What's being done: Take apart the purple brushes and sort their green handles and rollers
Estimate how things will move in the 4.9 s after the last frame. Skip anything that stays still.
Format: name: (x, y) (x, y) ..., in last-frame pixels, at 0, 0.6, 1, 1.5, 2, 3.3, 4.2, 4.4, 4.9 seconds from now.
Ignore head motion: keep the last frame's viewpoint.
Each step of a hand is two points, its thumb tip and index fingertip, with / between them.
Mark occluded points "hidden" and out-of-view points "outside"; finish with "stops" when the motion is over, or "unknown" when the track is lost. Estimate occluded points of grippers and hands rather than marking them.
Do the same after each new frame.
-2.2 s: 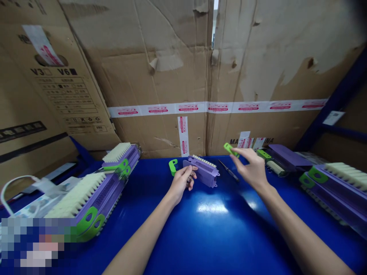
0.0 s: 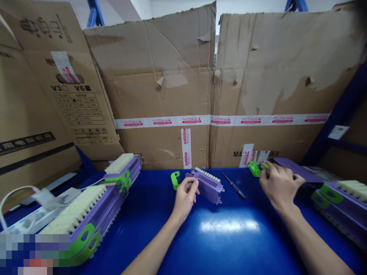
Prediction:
green plastic handle: (175, 180) (175, 180) (175, 180) (175, 180) (175, 180) (175, 180) (181, 167) (196, 173) (224, 174)
purple brush body: (206, 186) (202, 180) (206, 183) (206, 183) (206, 182) (206, 181) (201, 181) (208, 183) (197, 177)
left hand: (199, 180)/(198, 182) (216, 203)/(208, 182) (214, 204)/(217, 186) (213, 203)/(216, 188) (214, 203)/(217, 189) (214, 202)/(219, 190) (187, 177)/(185, 175) (201, 188)/(200, 182) (212, 200)/(218, 184)
right hand: (266, 169)/(266, 164) (212, 188)/(212, 172) (245, 165)/(244, 157) (272, 169)/(269, 165) (270, 173)/(269, 169) (267, 174)/(268, 171) (210, 193)/(207, 175) (208, 197)/(210, 174) (228, 181)/(224, 171)

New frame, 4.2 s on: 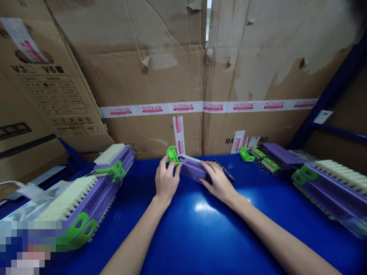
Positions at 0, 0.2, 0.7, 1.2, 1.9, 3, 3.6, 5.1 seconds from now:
green plastic handle: (173, 155) (188, 160) (214, 159) (251, 163) (254, 163) (257, 166) stops
purple brush body: (193, 168) (199, 169) (189, 164) (194, 169) (194, 169) (197, 172) (197, 171) (201, 174)
left hand: (179, 165)/(177, 162) (193, 174)/(192, 168) (203, 184)/(208, 169) (193, 175)/(191, 160) (194, 175)/(190, 164) (188, 177)/(192, 170) (180, 175)/(182, 168) (182, 176)/(182, 172)
right hand: (202, 178)/(199, 161) (200, 181)/(201, 160) (218, 166)/(214, 157) (254, 172)/(257, 170) (257, 168)/(261, 168) (203, 177)/(211, 154) (198, 177)/(201, 158) (206, 185)/(204, 162)

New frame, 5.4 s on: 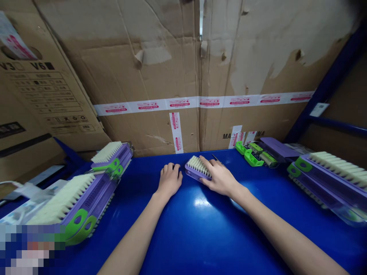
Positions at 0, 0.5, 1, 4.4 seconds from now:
purple brush body: (198, 169) (233, 133) (280, 138) (283, 142)
right hand: (202, 178)/(201, 157) (230, 140)/(240, 119) (272, 138)/(285, 133) unknown

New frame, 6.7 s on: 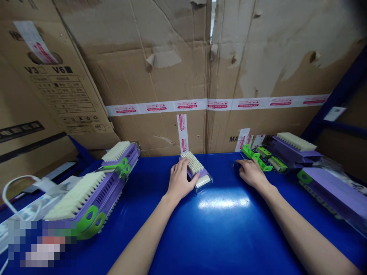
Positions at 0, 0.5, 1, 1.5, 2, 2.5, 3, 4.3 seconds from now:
purple brush with green handle: (193, 168) (194, 166) (192, 173) (190, 177) (186, 173) (186, 168) (184, 167) (181, 168)
dark screwdriver: (241, 164) (249, 165) (249, 165) (249, 165) (249, 165) (249, 165) hidden (241, 165)
clear plastic cover: (204, 183) (205, 182) (212, 187) (210, 183) (216, 174) (218, 171) stops
white roller in green holder: (203, 180) (202, 179) (208, 182) (208, 181) (202, 175) (202, 169) stops
left hand: (197, 173)/(192, 160) (198, 172)/(192, 159) (204, 173)/(192, 165) (205, 193)/(196, 166) (199, 187)/(189, 163) (199, 178)/(190, 160) (199, 178)/(191, 159) (200, 170)/(201, 162)
right hand: (242, 168)/(236, 161) (210, 176)/(209, 162) (205, 188)/(205, 164) (203, 192)/(201, 164) (210, 177)/(214, 156) (213, 174)/(221, 154) (228, 162)/(230, 152) (241, 168)/(238, 159)

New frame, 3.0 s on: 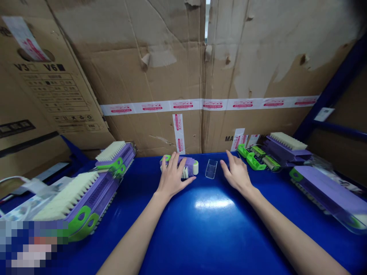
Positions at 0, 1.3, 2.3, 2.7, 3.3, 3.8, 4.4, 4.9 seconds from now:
dark screwdriver: hidden (235, 164) (211, 165) (210, 166) (208, 168) (206, 173) (204, 172) (204, 175)
left hand: (194, 177)/(186, 159) (195, 169)/(196, 161) (196, 165)/(193, 161) (197, 165)/(194, 162) stops
right hand: (222, 161)/(225, 152) (236, 167)/(233, 159) (217, 169)/(209, 164) (216, 169)/(210, 164) (215, 173)/(207, 168) (209, 177)/(204, 175) (205, 174)/(203, 180) (206, 180)/(200, 176)

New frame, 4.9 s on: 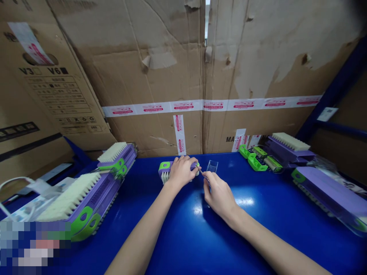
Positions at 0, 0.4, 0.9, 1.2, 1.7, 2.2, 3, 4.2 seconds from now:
dark screwdriver: (205, 176) (204, 176) (204, 175) (203, 175) (213, 164) (211, 165) (213, 163) (213, 170)
white roller in green holder: (197, 167) (197, 167) (197, 166) (197, 166) (197, 166) (198, 166) (207, 163) (212, 164)
right hand: (206, 181)/(201, 177) (207, 182)/(201, 170) (207, 183)/(201, 169) (206, 182)/(201, 169) (217, 172)/(212, 161) (211, 169)/(210, 159) (206, 167)/(210, 155) (213, 170)/(212, 169)

